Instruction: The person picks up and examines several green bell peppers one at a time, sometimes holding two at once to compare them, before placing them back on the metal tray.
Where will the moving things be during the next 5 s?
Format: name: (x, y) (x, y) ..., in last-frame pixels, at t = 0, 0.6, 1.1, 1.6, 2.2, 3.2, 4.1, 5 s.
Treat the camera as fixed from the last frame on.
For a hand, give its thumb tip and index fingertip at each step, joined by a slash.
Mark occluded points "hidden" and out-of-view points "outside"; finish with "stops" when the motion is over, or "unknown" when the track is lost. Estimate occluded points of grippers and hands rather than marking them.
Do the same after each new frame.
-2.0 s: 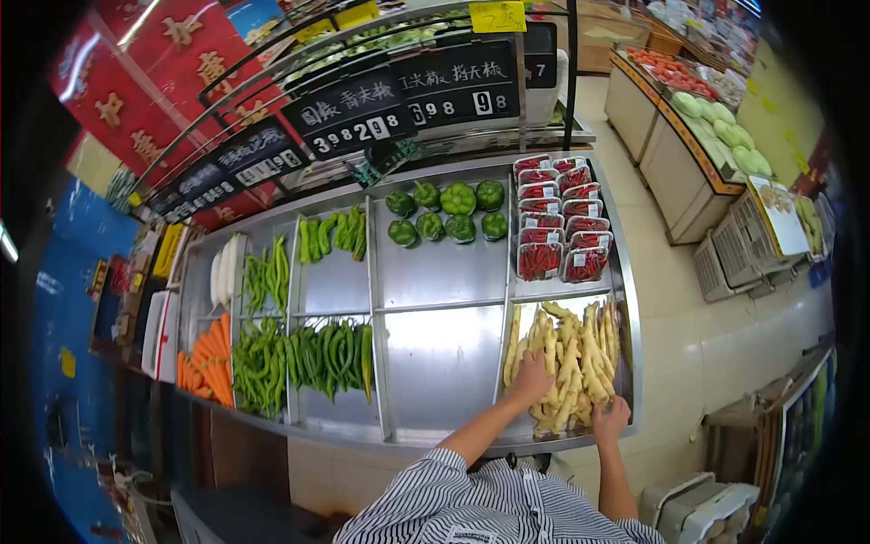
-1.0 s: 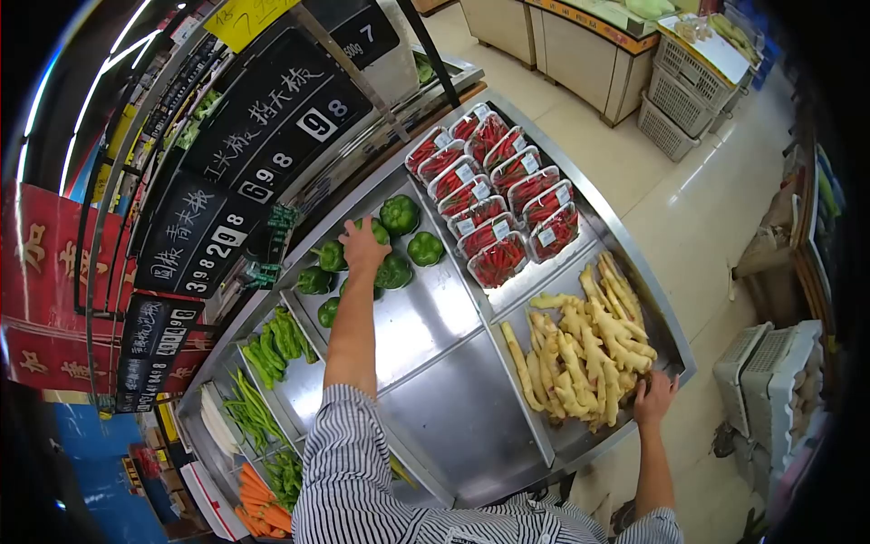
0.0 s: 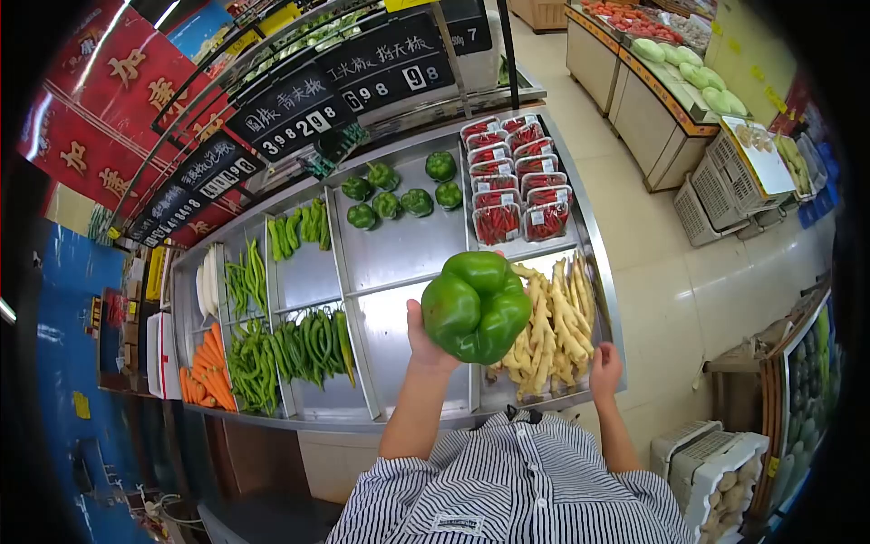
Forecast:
large light green bell pepper: (476, 306) (536, 350) (529, 356) (519, 332) (537, 302) (458, 280) (538, 296) (540, 279)
left hand: (405, 297)/(473, 258) (484, 370)/(446, 299) (483, 361)/(467, 299) (449, 295)/(520, 319) (472, 323)/(508, 341) (412, 272)/(442, 245) (449, 328)/(472, 273) (468, 337)/(477, 280)
right hand: (597, 350)/(600, 347) (522, 391)/(555, 308) (555, 346)/(548, 290) (562, 299)/(538, 271) (573, 262)/(529, 257) (569, 263)/(487, 313) (587, 268)/(538, 256) (591, 269)/(543, 249)

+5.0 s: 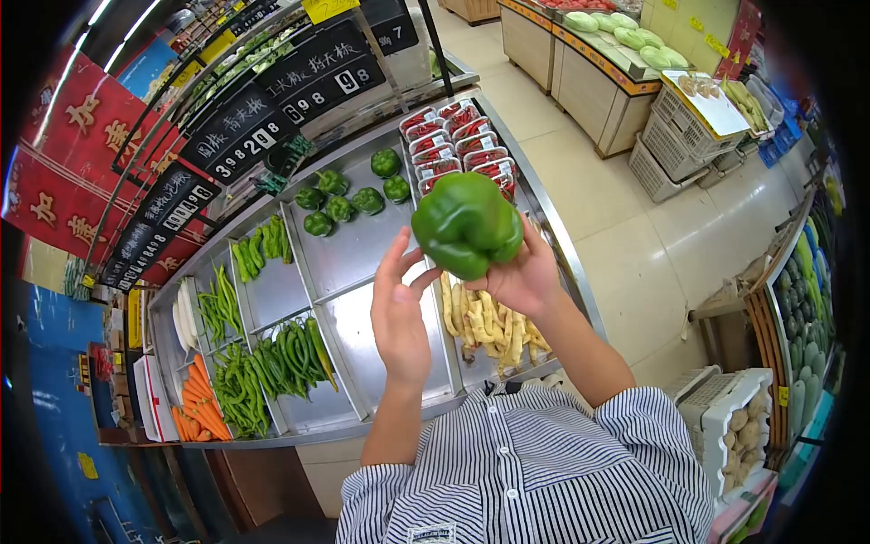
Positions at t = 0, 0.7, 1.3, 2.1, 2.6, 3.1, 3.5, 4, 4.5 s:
large light green bell pepper: (466, 224) (434, 246) (406, 257) (463, 239) (464, 223) (390, 269) (333, 271) (321, 271) (319, 273)
left hand: (401, 286)/(406, 236) (393, 242)/(399, 213) (363, 259)/(394, 231) (373, 290)/(440, 259) (410, 284)/(386, 253) (388, 286)/(363, 267) (325, 270)/(322, 278) (316, 269)/(309, 275) (342, 355)/(335, 347)
right hand: (524, 212)/(473, 204) (512, 219)/(457, 243) (500, 264)/(458, 248) (529, 212)/(485, 195) (513, 206)/(482, 207) (424, 257)/(418, 247) (488, 294)/(482, 301) (465, 311)/(465, 314) (359, 232)/(366, 214)

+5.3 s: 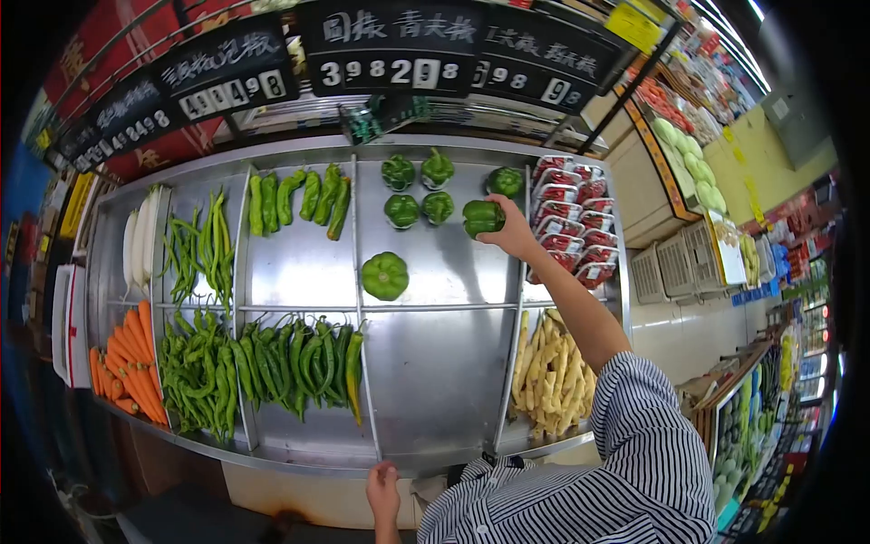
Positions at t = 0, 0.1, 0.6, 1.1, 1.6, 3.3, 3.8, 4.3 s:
dark green bell pepper: (484, 219) (498, 220) (680, 316) (719, 378) (731, 378) (724, 405) (724, 405) (713, 404)
left hand: (391, 469)/(390, 464) (391, 465)/(390, 461) (448, 452)/(447, 448) (518, 454)/(517, 447) (535, 458)/(533, 452) (534, 454)/(532, 448) (533, 454)/(529, 447) (542, 452)/(537, 444)
right hand: (480, 238)/(486, 199) (497, 240)/(503, 197) (700, 311)/(680, 287) (738, 373)/(722, 339) (740, 372)/(738, 355) (740, 385)/(730, 363) (735, 415)/(728, 360) (691, 421)/(731, 384)

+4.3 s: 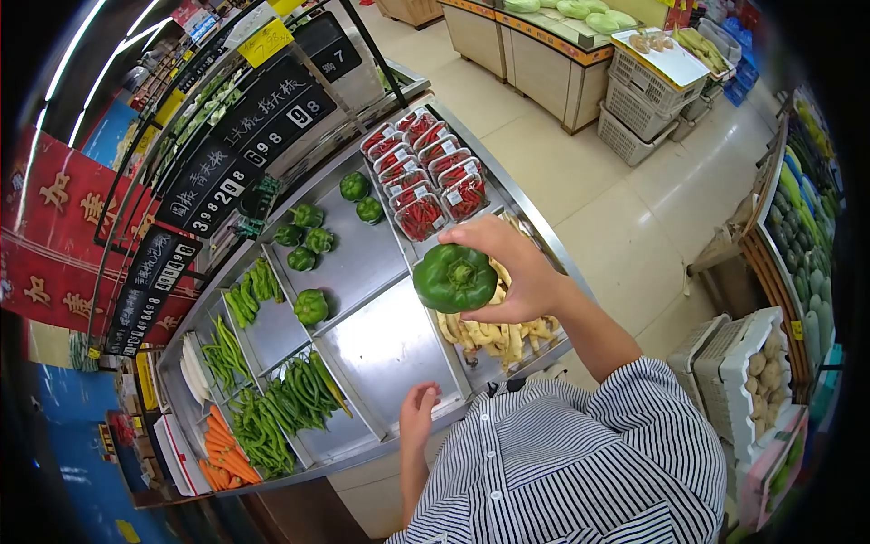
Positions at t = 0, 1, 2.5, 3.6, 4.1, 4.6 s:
dark green bell pepper: (454, 277) (446, 301) (425, 307) (425, 321) (410, 326) (369, 332)
left hand: (430, 388)/(434, 382) (423, 339)/(407, 309) (411, 349)/(392, 322) (382, 338)/(401, 319) (379, 347)/(410, 337) (368, 364)/(385, 353)
right hand: (468, 310)/(452, 238) (463, 325)/(454, 251) (456, 273)/(425, 290) (441, 327)/(445, 292) (416, 374)/(400, 299) (370, 352)/(349, 305)

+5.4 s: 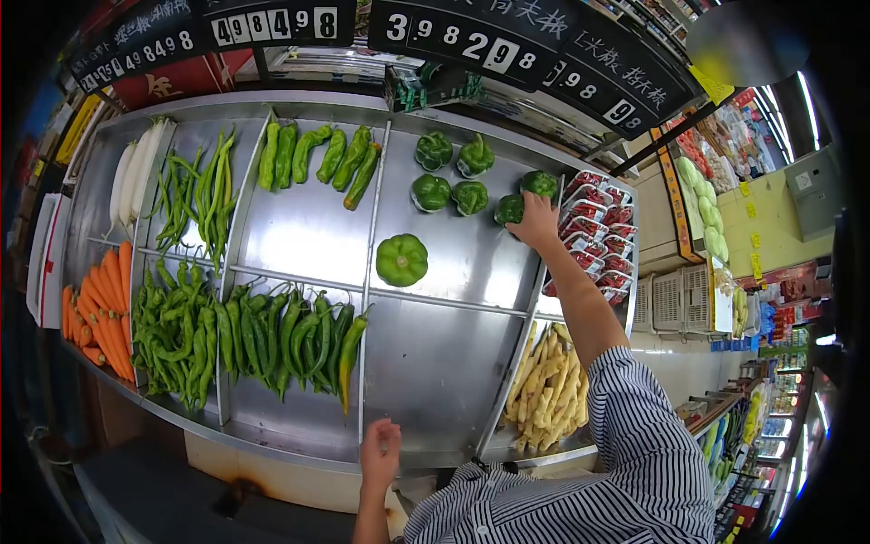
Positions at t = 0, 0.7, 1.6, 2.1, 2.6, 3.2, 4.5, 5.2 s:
small dark green bell pepper: (536, 226) (536, 226) (608, 311) (701, 435) (701, 469) (696, 481) (626, 401) (654, 364)
left hand: (397, 431)/(388, 422) (378, 424)/(369, 413) (427, 449)/(422, 439) (540, 484)/(538, 477) (577, 498)/(576, 493) (580, 510)/(578, 504) (414, 461)/(406, 448) (460, 475)/(452, 460)
right hand: (510, 226)/(526, 194) (534, 200)/(544, 176) (606, 340)/(637, 287) (710, 463)/(723, 417) (716, 478)/(717, 460) (689, 502)/(722, 473) (655, 432)/(652, 374) (687, 367)/(664, 360)

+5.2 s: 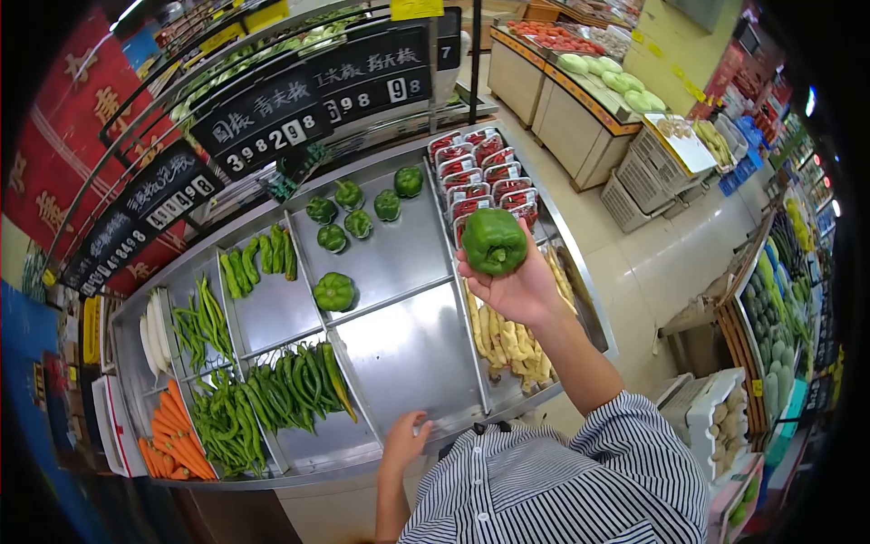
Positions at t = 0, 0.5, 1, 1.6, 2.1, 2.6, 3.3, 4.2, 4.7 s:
small dark green bell pepper: (493, 241) (528, 253) (468, 291) (370, 278) stops
elongated green bell pepper: (359, 223) (359, 223) (359, 223) (359, 223) (359, 223) (356, 222) (431, 201) (536, 205) (541, 267)
left hand: (430, 423)/(423, 414) (458, 414)/(449, 404) (449, 415)/(441, 408) (419, 426)/(412, 422) (414, 422)/(408, 419) (400, 431)/(395, 431) (416, 418)/(408, 413) (456, 427)/(445, 418) (466, 413)/(459, 398)
right hand: (520, 220)/(472, 232) (560, 236)/(527, 231) (465, 305)/(457, 266) (372, 288)/(360, 267) (364, 281)/(360, 256) (353, 237)/(348, 212) (445, 202)/(433, 180) (586, 198)/(527, 179) (564, 309)/(550, 217)

